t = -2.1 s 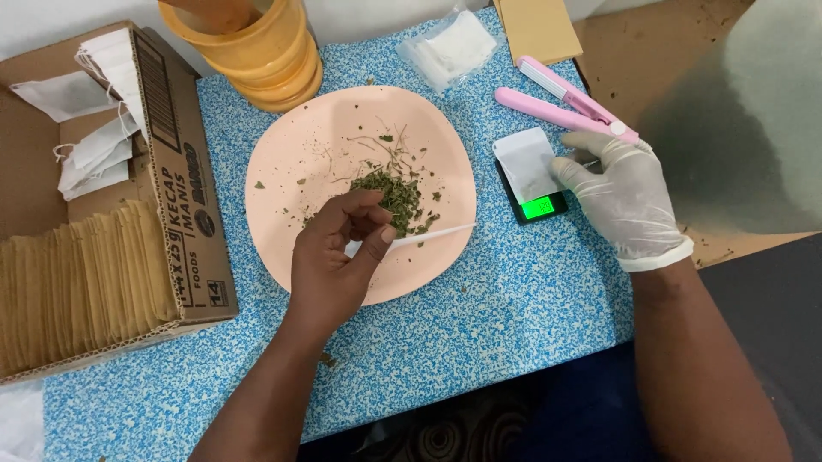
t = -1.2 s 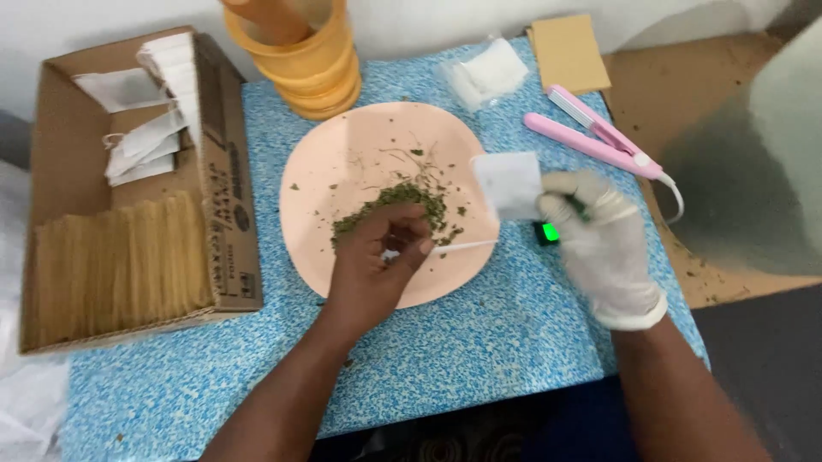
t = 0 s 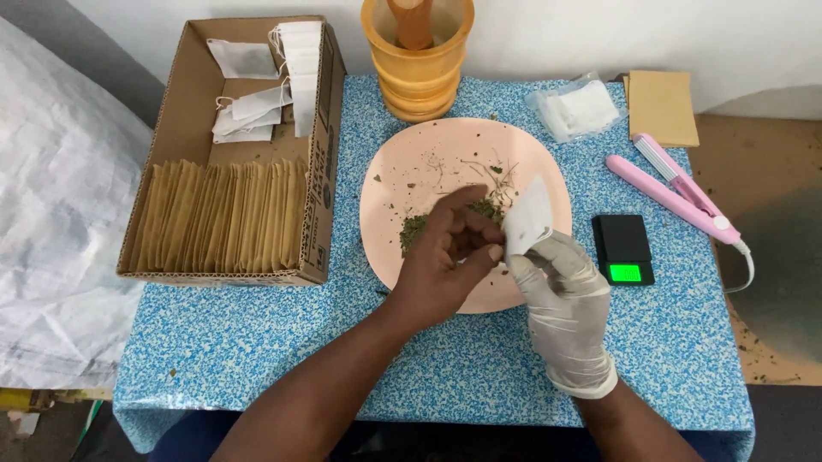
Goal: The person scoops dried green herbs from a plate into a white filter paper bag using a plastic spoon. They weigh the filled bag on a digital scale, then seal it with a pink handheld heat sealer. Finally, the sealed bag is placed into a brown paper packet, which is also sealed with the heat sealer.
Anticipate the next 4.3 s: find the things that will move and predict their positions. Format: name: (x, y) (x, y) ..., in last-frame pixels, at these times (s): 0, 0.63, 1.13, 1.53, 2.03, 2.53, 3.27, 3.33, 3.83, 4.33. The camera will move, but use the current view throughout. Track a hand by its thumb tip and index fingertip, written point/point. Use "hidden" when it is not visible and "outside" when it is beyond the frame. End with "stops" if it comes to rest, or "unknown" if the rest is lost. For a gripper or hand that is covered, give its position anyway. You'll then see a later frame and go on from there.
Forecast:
white filter paper bag of herbs: (528, 218) (511, 230) (489, 227) (484, 224) (481, 225) (482, 231) (485, 248) stops
pink handheld heat sealer: (677, 194) (677, 194) (677, 194) (677, 186) (703, 175) (557, 230) (529, 230) stops
left hand: (491, 248)/(481, 192) (495, 242)/(494, 223) (480, 232)/(475, 220) (476, 228)/(471, 220) (473, 225)/(472, 212) (476, 229)/(477, 214) stops
right hand: (513, 266)/(529, 247) (515, 255)/(521, 251) (576, 217)/(571, 204) (694, 215)/(718, 187) (721, 211)/(731, 180) (562, 270)/(586, 199) (544, 261)/(564, 218) (543, 260)/(563, 218) stops

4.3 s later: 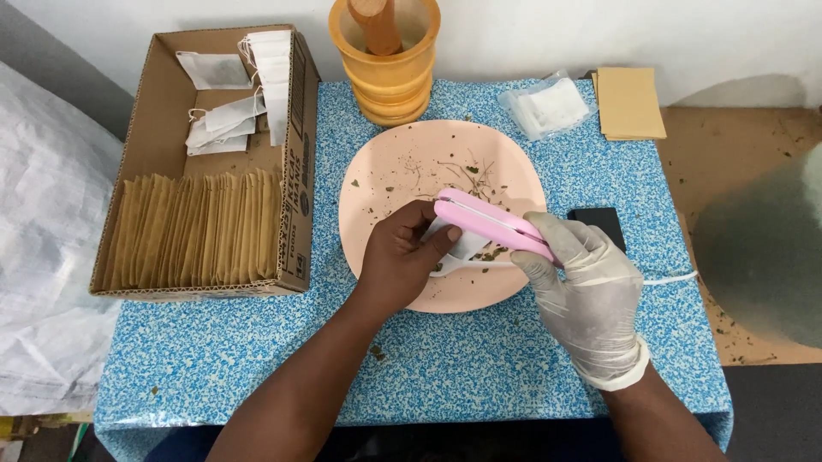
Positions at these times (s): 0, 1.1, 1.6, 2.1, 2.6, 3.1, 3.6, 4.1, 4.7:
right hand: (512, 251)/(528, 214) (498, 259)/(525, 219) (494, 256)/(522, 219) (493, 256)/(522, 218) (498, 256)/(527, 217) (495, 255)/(524, 219) (495, 254)/(526, 223) (493, 259)/(523, 221) (500, 261)/(525, 225)

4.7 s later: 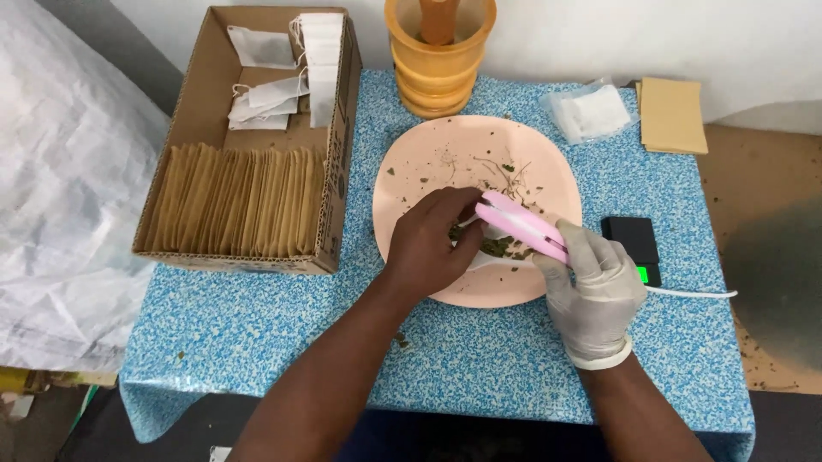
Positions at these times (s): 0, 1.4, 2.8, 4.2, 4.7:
white filter paper bag of herbs: (492, 230) (487, 232) (479, 231) (486, 217) (476, 221)
pink handheld heat sealer: (527, 227) (522, 229) (518, 230) (516, 208) (509, 211)
left hand: (481, 222)/(479, 199) (477, 227)/(486, 201) (472, 227)/(484, 199) (471, 204)/(479, 198) (463, 205)/(471, 194)
right hand: (533, 256)/(560, 223) (531, 260)/(559, 224) (530, 255)/(553, 228) (520, 233)/(550, 198) (516, 236)/(545, 201)

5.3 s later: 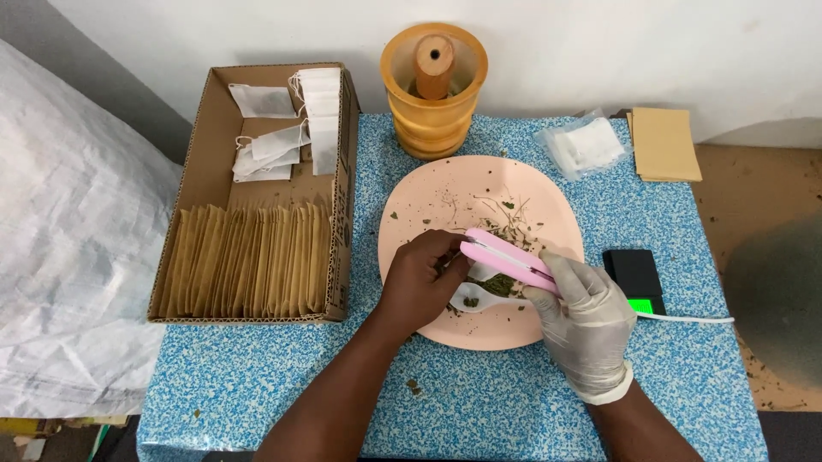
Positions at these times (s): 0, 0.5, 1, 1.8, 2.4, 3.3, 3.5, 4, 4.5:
pink handheld heat sealer: (512, 261) (514, 262) (512, 261) (513, 261) (513, 262) (512, 262) (514, 262) (662, 205) (667, 219)
right hand: (516, 287)/(544, 253) (519, 286)/(546, 252) (518, 287)/(544, 252) (519, 286)/(546, 252) (518, 288)/(546, 253) (517, 286)/(545, 251) (518, 285)/(547, 251) (663, 235)/(677, 210) (649, 236)/(673, 214)

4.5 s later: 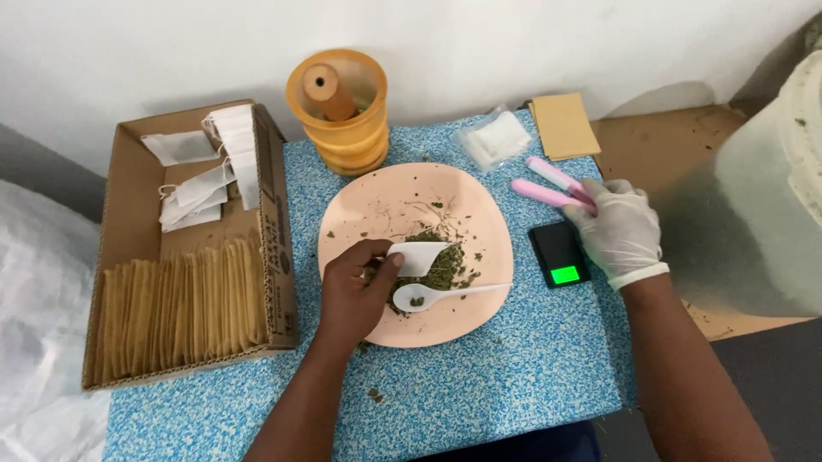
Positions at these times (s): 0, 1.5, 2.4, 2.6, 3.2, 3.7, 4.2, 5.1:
white filter paper bag of herbs: (415, 258) (412, 258) (387, 267) (369, 322) (361, 338) (366, 343) stops
brown paper packet: (565, 124) (571, 119) (503, 162) (475, 178) (460, 202) (422, 230) (400, 226) (373, 234)
left hand: (393, 257)/(395, 248) (395, 256)/(395, 246) (365, 272)/(364, 262) (350, 325)/(348, 316) (347, 347)/(327, 325) (395, 261)/(389, 236) (388, 222)/(382, 208) (413, 241)/(388, 211)
right hand: (562, 209)/(580, 186) (585, 143)/(600, 135) (534, 190)/(546, 170) (511, 203)/(520, 179) (494, 212)/(506, 189) (469, 228)/(460, 204) (423, 225)/(422, 189) (415, 237)/(420, 211)

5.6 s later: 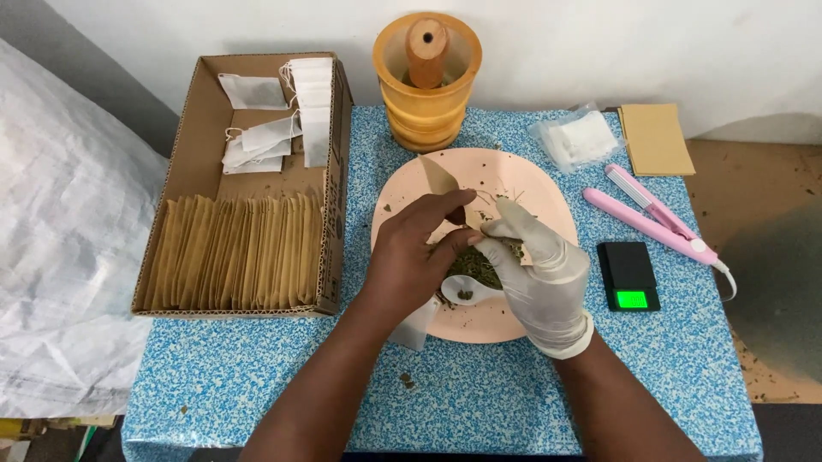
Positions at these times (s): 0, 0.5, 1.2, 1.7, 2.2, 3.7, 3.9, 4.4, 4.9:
brown paper packet: (448, 195) (454, 190) (450, 189) (455, 187) (446, 217) (471, 203) (473, 214) (466, 216) (476, 216)
left hand: (474, 230)/(467, 190) (468, 234)/(466, 194) (475, 241)/(472, 200) (473, 235)/(474, 198) (467, 239)/(473, 200) (435, 206)/(439, 177) (427, 198)/(438, 178) (426, 202)/(414, 163) (429, 199)/(428, 177)
right hand: (474, 234)/(502, 200) (461, 248)/(483, 215) (453, 261)/(478, 215) (457, 258)/(481, 209) (487, 228)/(492, 218) (504, 223)/(516, 209) (504, 225)/(512, 214) (485, 228)/(491, 207) (486, 241)/(493, 208)

